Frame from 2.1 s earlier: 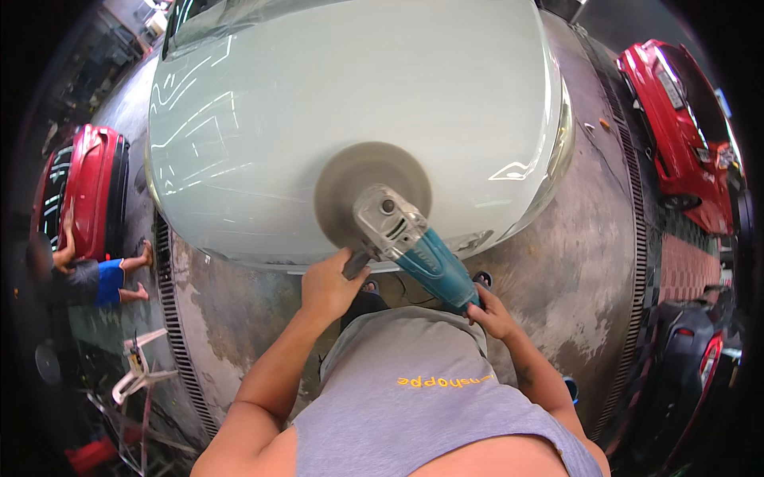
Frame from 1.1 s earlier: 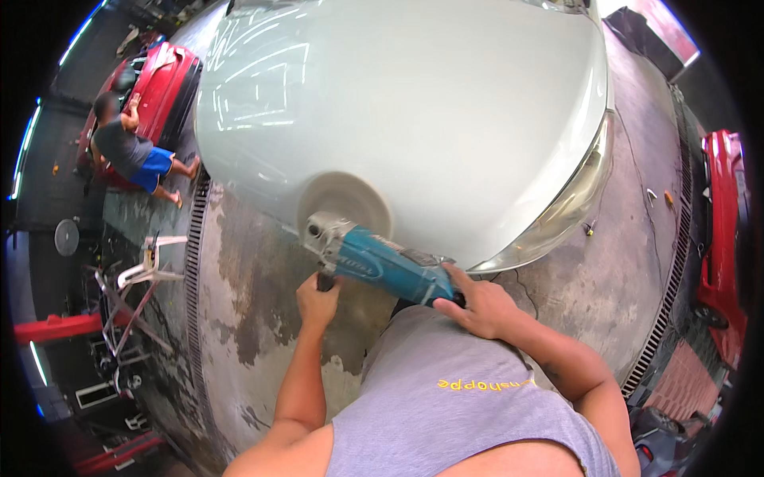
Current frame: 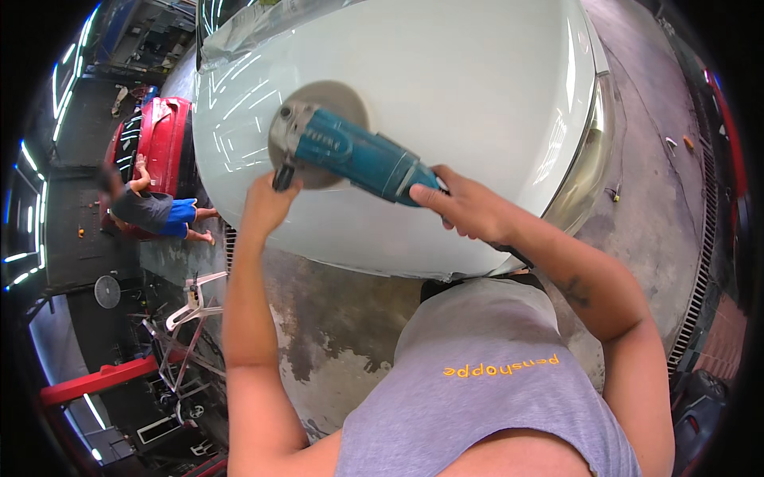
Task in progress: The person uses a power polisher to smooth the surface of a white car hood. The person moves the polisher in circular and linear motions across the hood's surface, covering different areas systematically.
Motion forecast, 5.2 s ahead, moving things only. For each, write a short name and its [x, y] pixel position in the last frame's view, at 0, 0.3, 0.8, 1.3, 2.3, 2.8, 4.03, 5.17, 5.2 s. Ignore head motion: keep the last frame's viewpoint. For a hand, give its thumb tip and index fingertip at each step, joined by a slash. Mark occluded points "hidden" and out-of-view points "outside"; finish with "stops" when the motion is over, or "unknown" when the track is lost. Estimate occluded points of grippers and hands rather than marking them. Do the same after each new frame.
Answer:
teal power polisher: [343, 148] [344, 209] [351, 246] [341, 146] [341, 221] [341, 112] [391, 32] [390, 70] [385, 74]
left hand: [300, 182]/[285, 190] [317, 241]/[308, 253] [327, 275]/[322, 281] [297, 176]/[285, 186] [309, 249]/[300, 258] [298, 152]/[284, 162] [321, 60]/[310, 60] [331, 90]/[319, 86] [323, 98]/[311, 93]
right hand: [416, 188]/[433, 185] [427, 237]/[439, 214] [444, 291]/[431, 233] [416, 201]/[422, 152] [427, 279]/[419, 217] [449, 166]/[424, 100] [500, 76]/[476, 37] [502, 157]/[489, 95] [495, 157]/[480, 98]

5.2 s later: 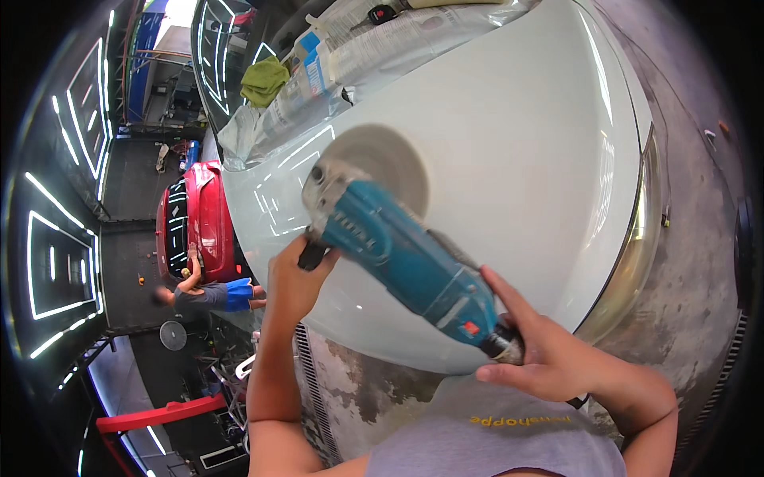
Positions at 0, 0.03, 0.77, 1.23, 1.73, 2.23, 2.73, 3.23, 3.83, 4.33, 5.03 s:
teal power polisher: [388, 242] [384, 245] [323, 213] [329, 243] [339, 288] [302, 219] [364, 248] [434, 228] [370, 346] [481, 273] [360, 376]
left hand: [339, 252]/[327, 242] [333, 259]/[322, 249] [288, 231]/[283, 228] [293, 261]/[288, 260] [316, 309]/[314, 300] [281, 243]/[277, 242] [323, 271]/[316, 260] [368, 241]/[357, 228] [349, 349]/[343, 341] [461, 364]/[444, 343] [350, 387]/[373, 351]
right hand: [490, 374]/[497, 269] [483, 374]/[487, 272] [404, 305]/[398, 218] [416, 340]/[402, 258] [434, 366]/[410, 291] [366, 289]/[354, 223] [478, 347]/[461, 259] [533, 365]/[542, 272] [454, 410]/[442, 350] [537, 410]/[547, 339] [436, 420]/[419, 368]

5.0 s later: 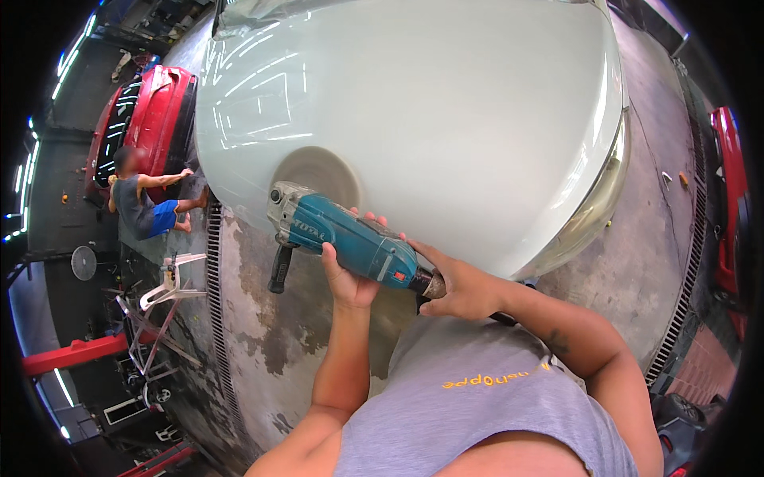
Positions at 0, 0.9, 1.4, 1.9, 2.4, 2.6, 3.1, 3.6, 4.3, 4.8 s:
teal power polisher: [334, 231] [549, 189] [412, 231] [393, 98] [379, 220] [390, 215] [440, 41] [557, 10] outside outside
left hand: [320, 244]/[353, 208] [548, 194]/[547, 176] [374, 247]/[403, 203] [360, 85]/[391, 73] [349, 228]/[384, 192] [357, 225]/[395, 189] [383, 35]/[413, 40] outside/[530, 8] outside outside
right hand: [423, 304]/[411, 228] [606, 284]/[586, 211] [501, 277]/[474, 205] [483, 152]/[462, 120] [478, 260]/[443, 200] [497, 256]/[457, 194] [558, 108]/[497, 52] [648, 98]/[597, 44] [570, 16]/outside [637, 65]/[582, 19]

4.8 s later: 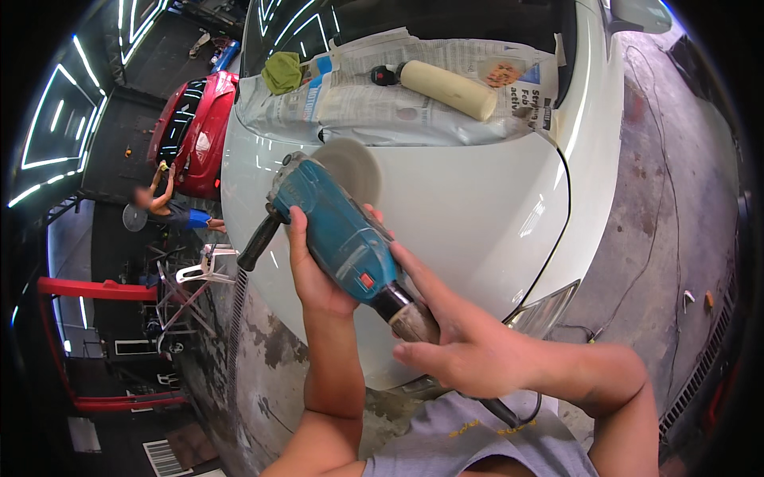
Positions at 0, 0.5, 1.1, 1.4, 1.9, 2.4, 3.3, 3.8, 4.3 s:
teal power polisher: [330, 222] [317, 214] [293, 207] [330, 222] [291, 213] [288, 213] [496, 287] [533, 300] [543, 302]
left hand: [284, 211]/[348, 197] [274, 205]/[334, 194] [258, 200]/[313, 188] [286, 211]/[349, 200] [257, 206]/[307, 196] [254, 204]/[306, 193] [454, 273]/[529, 268] [476, 276]/[558, 258] [501, 276]/[574, 264]
right hand: [401, 349]/[398, 245] [377, 344]/[381, 252] [342, 311]/[354, 224] [383, 362]/[394, 257] [329, 314]/[339, 231] [331, 315]/[338, 231] [539, 452]/[574, 352] [565, 466]/[600, 362] [574, 472]/[612, 362]

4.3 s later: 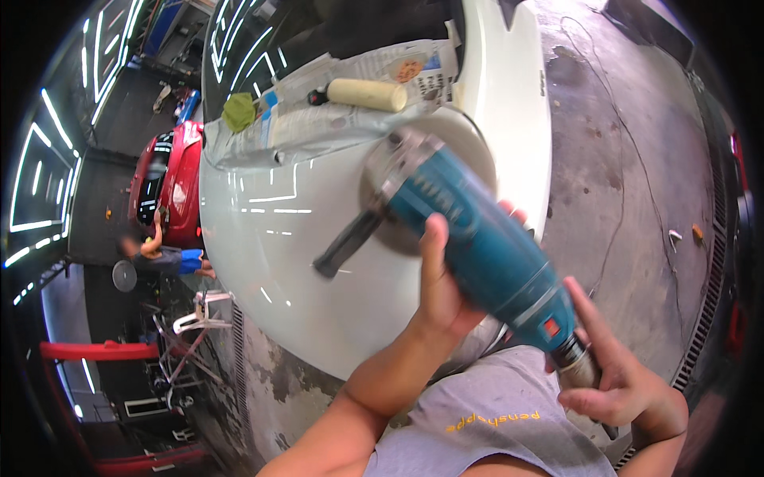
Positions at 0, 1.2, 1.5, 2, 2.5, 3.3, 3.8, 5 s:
teal power polisher: [466, 229] [368, 260] [342, 264] [317, 270] [319, 237] [384, 301] [407, 338] [449, 269]
left hand: [417, 213]/[495, 196] [323, 269]/[385, 228] [304, 277]/[352, 234] [280, 286]/[325, 239] [275, 247]/[328, 203] [329, 313]/[390, 267] [361, 339]/[425, 301] [382, 261]/[437, 221]
right hand: [567, 401]/[571, 280] [427, 335]/[441, 269] [399, 329]/[416, 263] [394, 352]/[382, 269] [387, 321]/[377, 230] [487, 387]/[461, 299] [496, 423]/[480, 341] [522, 378]/[505, 281]

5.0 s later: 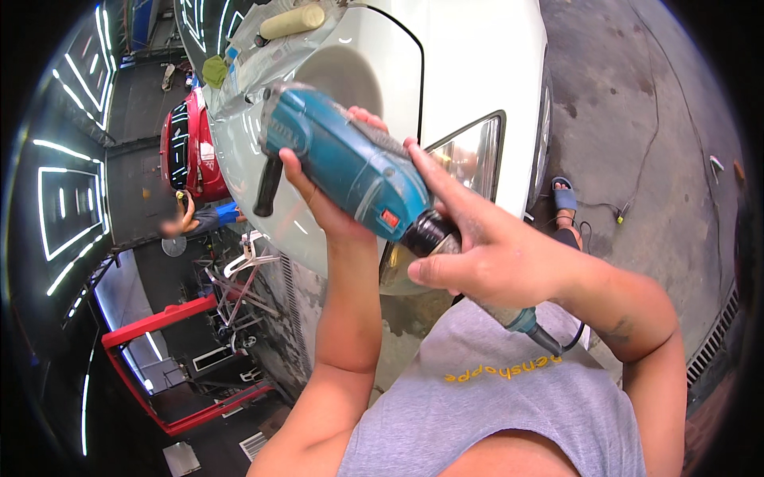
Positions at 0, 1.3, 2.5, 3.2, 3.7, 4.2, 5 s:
teal power polisher: [334, 156] [308, 258] [321, 230] [324, 284] [347, 219] [336, 193] [327, 248]
left hand: [279, 163]/[343, 115] [279, 270]/[309, 230] [279, 236]/[325, 196] [292, 295]/[321, 261] [287, 222]/[352, 171] [284, 206]/[342, 156] [293, 258]/[335, 211]
right hand: [429, 279]/[422, 163] [369, 318]/[359, 246] [387, 309]/[379, 226] [374, 343]/[367, 274] [421, 330]/[420, 211] [422, 304]/[416, 174] [400, 331]/[391, 234]

